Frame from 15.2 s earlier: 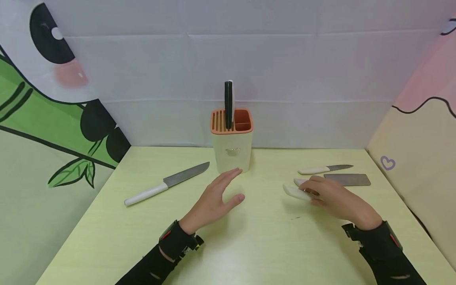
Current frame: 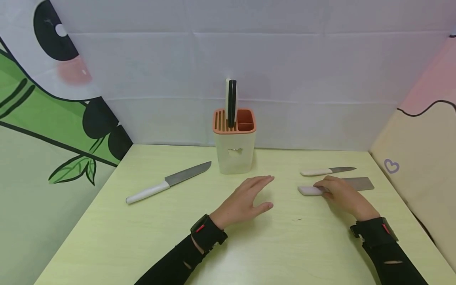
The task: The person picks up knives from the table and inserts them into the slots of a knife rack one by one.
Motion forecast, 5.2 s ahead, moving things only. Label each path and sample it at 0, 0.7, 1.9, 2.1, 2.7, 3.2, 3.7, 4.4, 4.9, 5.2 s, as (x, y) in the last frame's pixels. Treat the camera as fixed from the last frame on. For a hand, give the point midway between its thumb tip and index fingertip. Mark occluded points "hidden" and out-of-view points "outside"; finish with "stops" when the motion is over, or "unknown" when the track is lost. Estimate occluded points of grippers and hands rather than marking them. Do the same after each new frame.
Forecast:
cleaver with pale pink handle: (336, 187) (325, 177) (291, 150) (282, 149) (275, 155) (267, 158) (271, 159) (272, 159) (271, 158) (269, 156)
left hand: (265, 191) (258, 176) (244, 142) (241, 139) (237, 134) (247, 126) (260, 124) (261, 129) (261, 130) (256, 128)
right hand: (311, 191) (312, 175) (270, 144) (262, 143) (256, 147) (254, 149) stops

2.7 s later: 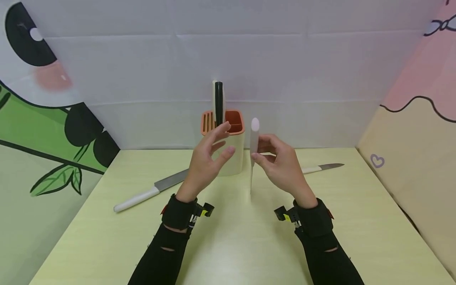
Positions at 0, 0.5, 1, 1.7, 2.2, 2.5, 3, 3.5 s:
cleaver with pale pink handle: (253, 158) (250, 158) (251, 158) (251, 158) (249, 158) (247, 157) (232, 153) (220, 147)
left hand: (225, 136) (234, 127) (247, 125) (248, 130) (248, 131) (243, 129) (227, 125) (216, 120)
right hand: (245, 148) (242, 150) (243, 149) (242, 150) (242, 150) (240, 149) (243, 143) (241, 137)

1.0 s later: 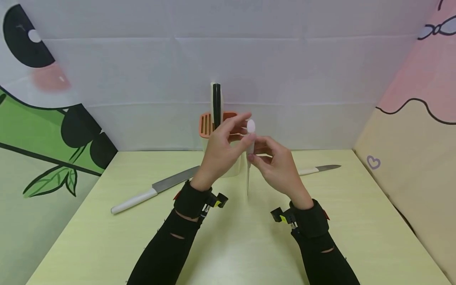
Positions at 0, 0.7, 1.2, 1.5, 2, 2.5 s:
cleaver with pale pink handle: (249, 159) (249, 159) (247, 159) (245, 157) (230, 154) (218, 148)
left hand: (245, 126) (246, 130) (247, 131) (242, 130) (225, 126) (214, 120)
right hand: (242, 150) (240, 151) (240, 151) (238, 150) (241, 144) (239, 138)

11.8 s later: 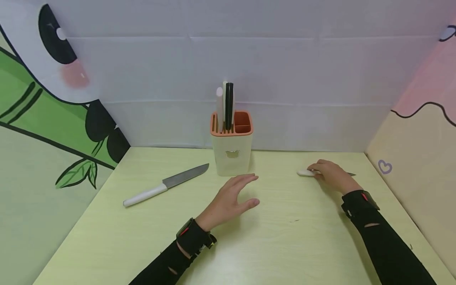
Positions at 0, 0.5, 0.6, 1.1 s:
small white-handled paring knife: (319, 173) (301, 158) (294, 155) (292, 159)
left hand: (251, 189) (243, 178) (240, 175) (234, 163)
right hand: (304, 173) (293, 161) (289, 160) (259, 159)

